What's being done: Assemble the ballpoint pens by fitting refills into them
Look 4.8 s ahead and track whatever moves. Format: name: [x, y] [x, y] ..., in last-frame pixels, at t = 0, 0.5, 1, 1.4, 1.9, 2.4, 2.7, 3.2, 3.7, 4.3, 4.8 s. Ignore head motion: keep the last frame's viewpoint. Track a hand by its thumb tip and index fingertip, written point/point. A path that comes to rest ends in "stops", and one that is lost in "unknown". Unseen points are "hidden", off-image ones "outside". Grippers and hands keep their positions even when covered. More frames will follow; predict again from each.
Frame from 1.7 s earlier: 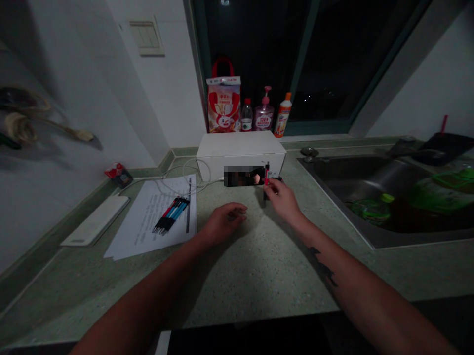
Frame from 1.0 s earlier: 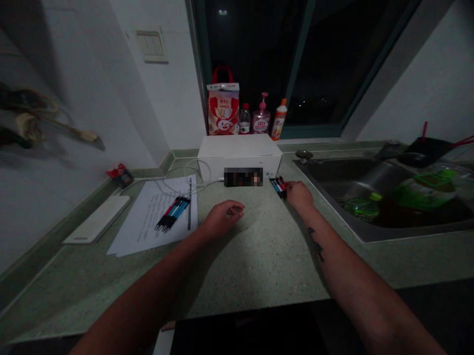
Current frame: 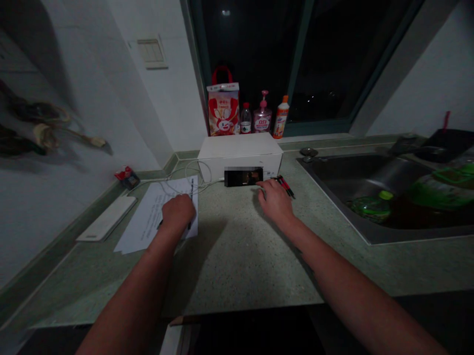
blue pen barrel: hidden hidden hidden hidden hidden [206, 200] [236, 211] [240, 203] [240, 204] [239, 206] [239, 210]
left hand: [185, 205]/[186, 205] [187, 203]/[184, 203] [186, 201]/[184, 202] [188, 202]/[186, 204] [188, 203]/[188, 206] [207, 204]/[210, 201] [230, 214]/[234, 212] [226, 206]/[231, 203] [227, 206]/[231, 206] [226, 206]/[231, 205] [230, 211]/[234, 210]
right hand: [261, 190]/[256, 185] [244, 204]/[238, 202] [236, 212]/[229, 209] [234, 213]/[227, 211] [235, 214]/[228, 210] [238, 210]/[231, 201] [242, 215]/[235, 213] [248, 203]/[245, 203] [247, 204]/[245, 202] [244, 206]/[240, 206] [245, 211]/[240, 215]

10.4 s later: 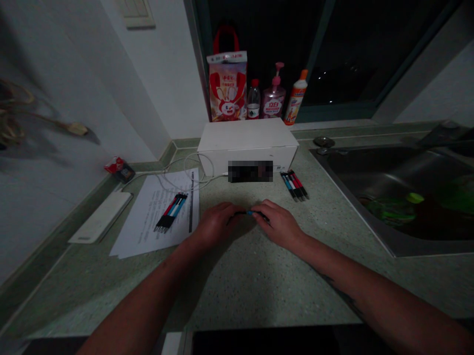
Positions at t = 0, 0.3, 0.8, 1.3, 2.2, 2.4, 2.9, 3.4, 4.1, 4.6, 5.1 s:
blue pen barrel: [253, 213] [254, 212] [269, 200] [266, 199] [258, 208] [256, 210] [259, 203] [260, 203] [257, 198] stops
black pen grip section: [237, 215] [236, 215] [225, 206] [242, 230] [241, 234] [241, 234] [241, 234] [241, 234] [235, 222] [231, 214] [229, 214]
thin pen refill: hidden hidden [238, 199] [257, 230] [258, 233] [258, 233] [258, 233] [258, 233] [253, 220] [250, 212] [252, 213]
left hand: [240, 216]/[245, 214] [240, 215]/[245, 213] [227, 207]/[231, 206] [246, 233]/[249, 231] [248, 211]/[249, 214] [246, 211]/[248, 218] [238, 210]/[241, 209] [239, 212]/[241, 213] [247, 235]/[244, 235] [234, 217]/[240, 212] [236, 213]/[239, 210]
right hand: [255, 215]/[249, 213] [255, 215]/[250, 213] [266, 200]/[260, 197] [264, 200]/[256, 195] [257, 210]/[256, 207] [258, 211]/[254, 208] [262, 206]/[257, 204] [264, 205]/[260, 203] [251, 229]/[254, 228] [262, 211]/[261, 214] [264, 213]/[262, 216]

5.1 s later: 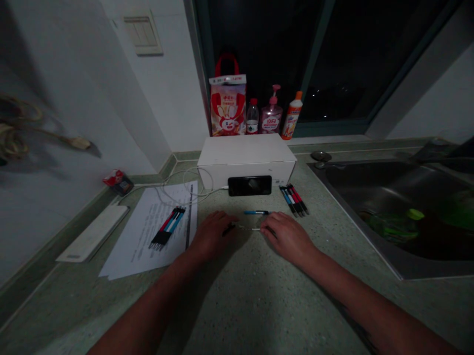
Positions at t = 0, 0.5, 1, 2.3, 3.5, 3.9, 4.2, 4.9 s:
black pen barrel piece: hidden hidden hidden [257, 230] [260, 232] [259, 239] stops
left hand: [236, 229]/[239, 225] [233, 223]/[235, 224] [239, 232]/[238, 225] [244, 232]/[247, 234] [246, 232]/[251, 231] [232, 223]/[239, 220] [229, 227]/[235, 226] [225, 234]/[233, 227]
right hand: [264, 229]/[262, 232] [264, 232]/[263, 235] [254, 239]/[246, 228] [255, 233]/[253, 226] [254, 232]/[250, 231] [255, 242]/[252, 238] [254, 246]/[251, 240] [255, 240]/[254, 239]

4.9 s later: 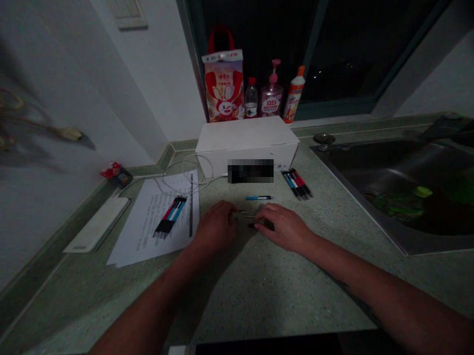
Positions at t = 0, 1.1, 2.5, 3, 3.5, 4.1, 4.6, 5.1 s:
black pen barrel piece: [260, 225] [259, 218] [257, 213] [257, 213] [255, 213] [257, 213] [258, 231] [257, 232]
left hand: [227, 220]/[235, 213] [243, 216]/[246, 215] [245, 216]/[245, 215] [246, 215]/[246, 215] [247, 216]/[248, 215] [245, 215]/[246, 216] [249, 234]/[253, 234] [239, 212]/[242, 213]
right hand: [258, 225]/[257, 224] [259, 219]/[258, 218] [258, 218]/[255, 211] [259, 214]/[258, 216] [259, 215]/[257, 213] [258, 217]/[258, 214] [265, 215]/[265, 215] [268, 217]/[267, 220]

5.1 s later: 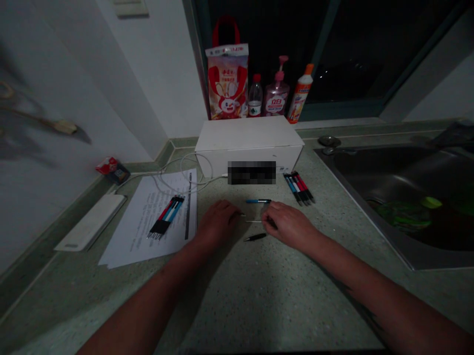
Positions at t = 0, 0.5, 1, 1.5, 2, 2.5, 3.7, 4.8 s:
blue pen barrel: [258, 201] [258, 201] [258, 201] [258, 201] [258, 201] [258, 201] [252, 206] [269, 203]
black pen grip section: [233, 218] [227, 213] [229, 213] [229, 214] [230, 214] [234, 223] [228, 210] [241, 222]
thin pen refill: [254, 222] [252, 216] [253, 210] [253, 212] [254, 212] [252, 219] [258, 221] [258, 221]
left hand: [237, 215]/[241, 216] [229, 212]/[234, 212] [234, 214]/[241, 212] [237, 215]/[243, 215] [238, 215]/[242, 215] [246, 221]/[248, 217] [234, 208]/[237, 208] [250, 223]/[251, 219]
right hand: [268, 221]/[266, 225] [264, 214]/[261, 216] [265, 210]/[258, 210] [266, 210]/[258, 211] [267, 210]/[258, 211] [260, 218]/[255, 219] [265, 209]/[257, 208] [263, 205]/[262, 205]

